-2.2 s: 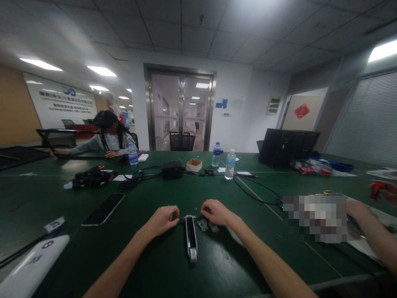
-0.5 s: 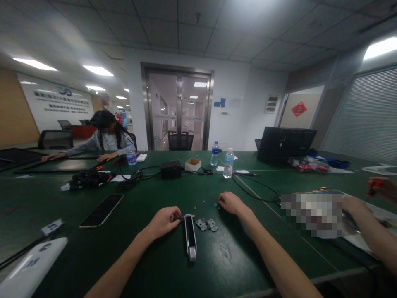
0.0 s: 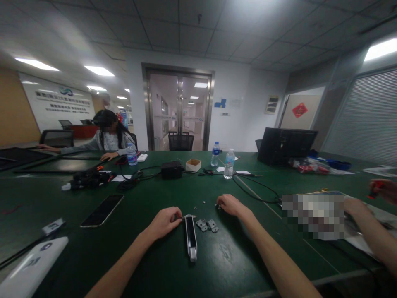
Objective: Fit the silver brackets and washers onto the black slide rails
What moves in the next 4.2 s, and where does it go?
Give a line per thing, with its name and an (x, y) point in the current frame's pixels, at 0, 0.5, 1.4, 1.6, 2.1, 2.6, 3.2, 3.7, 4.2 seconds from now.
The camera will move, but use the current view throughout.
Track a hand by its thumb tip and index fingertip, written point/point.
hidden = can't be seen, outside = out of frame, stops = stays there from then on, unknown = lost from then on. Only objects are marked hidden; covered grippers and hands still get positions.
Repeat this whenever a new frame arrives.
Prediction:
right hand: (223, 205)/(218, 205) (221, 205)/(218, 206) (215, 207)/(212, 207) (213, 210)/(209, 208) (210, 213)/(204, 209) (201, 217)/(196, 216) (195, 215)/(191, 213) (191, 216)/(190, 215) (202, 225)/(203, 221)

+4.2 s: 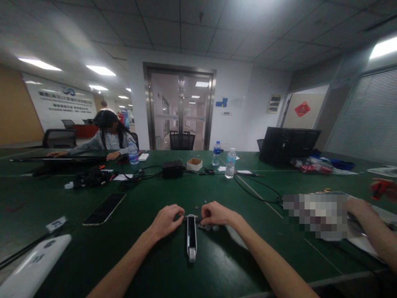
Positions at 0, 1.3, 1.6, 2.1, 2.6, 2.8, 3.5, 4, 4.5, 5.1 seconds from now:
silver bracket: (204, 226) hidden hidden (214, 223) (214, 223) (211, 219) (187, 216) (179, 216) (177, 217) (179, 220)
left hand: (182, 217)/(184, 216) (184, 219)/(185, 218) (185, 220)/(186, 219) (185, 221)/(187, 218) (185, 221)/(187, 218) (184, 221)/(187, 218) (188, 213)/(186, 220) (178, 210)/(182, 212) (176, 211)/(180, 214) (179, 214)/(181, 217)
right hand: (203, 224)/(205, 220) (197, 217)/(199, 219) (197, 216)/(198, 218) (213, 205)/(213, 206) (215, 218)/(215, 219) (211, 213)/(212, 216) (190, 210)/(192, 214) (197, 216)/(198, 218) stops

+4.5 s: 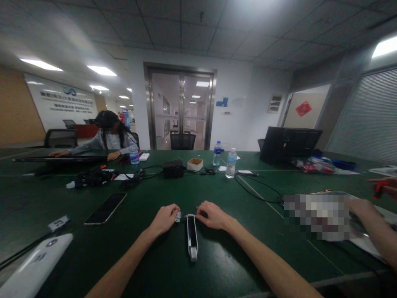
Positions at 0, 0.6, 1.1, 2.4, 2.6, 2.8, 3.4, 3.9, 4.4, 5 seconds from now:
silver bracket: (225, 224) (225, 224) (225, 224) (202, 220) stops
left hand: (177, 210)/(180, 213) (179, 213)/(182, 217) (180, 217)/(182, 214) (183, 219)/(183, 220) stops
right hand: (197, 217)/(198, 219) (197, 217)/(199, 219) (203, 209)/(206, 210) (199, 221)/(197, 217) (199, 221)/(197, 218) (198, 221)/(196, 218) (195, 221)/(195, 217) (201, 209)/(196, 205) (203, 208)/(202, 211) (200, 214)/(196, 217)

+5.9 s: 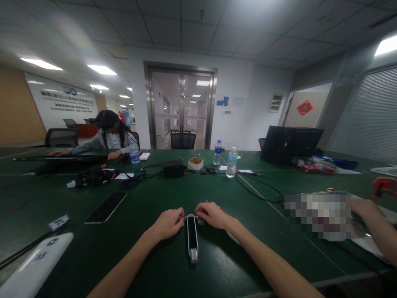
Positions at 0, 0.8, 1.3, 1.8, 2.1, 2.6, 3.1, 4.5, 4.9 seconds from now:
left hand: (183, 219)/(183, 221) (183, 219)/(183, 221) (183, 220)/(183, 220) (183, 219)/(183, 220) (183, 220)/(183, 221) (187, 214)/(186, 210) (185, 216)/(188, 216) (180, 216)/(180, 217) (181, 214)/(182, 218)
right hand: (198, 213)/(195, 215) (200, 218)/(195, 216) (215, 203)/(210, 202) (216, 208)/(216, 209) (219, 210)/(216, 211) (195, 210)/(192, 209) (190, 215)/(190, 213) (200, 218)/(200, 217) (200, 216)/(198, 217)

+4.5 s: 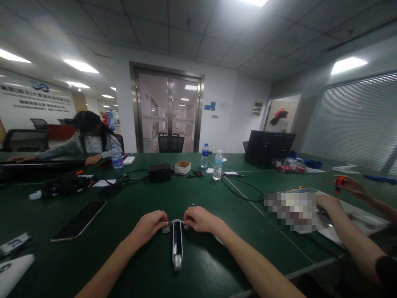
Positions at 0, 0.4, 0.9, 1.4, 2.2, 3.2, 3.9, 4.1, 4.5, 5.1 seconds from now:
black and silver slide rail: (177, 244) (178, 243) (184, 242) (186, 240) (180, 244) (175, 244) stops
right hand: (186, 223)/(186, 223) (186, 221)/(184, 222) (186, 221)/(184, 221) (186, 220)/(184, 221) (185, 223)/(185, 223) (194, 211)/(194, 212) (184, 222)/(183, 221) stops

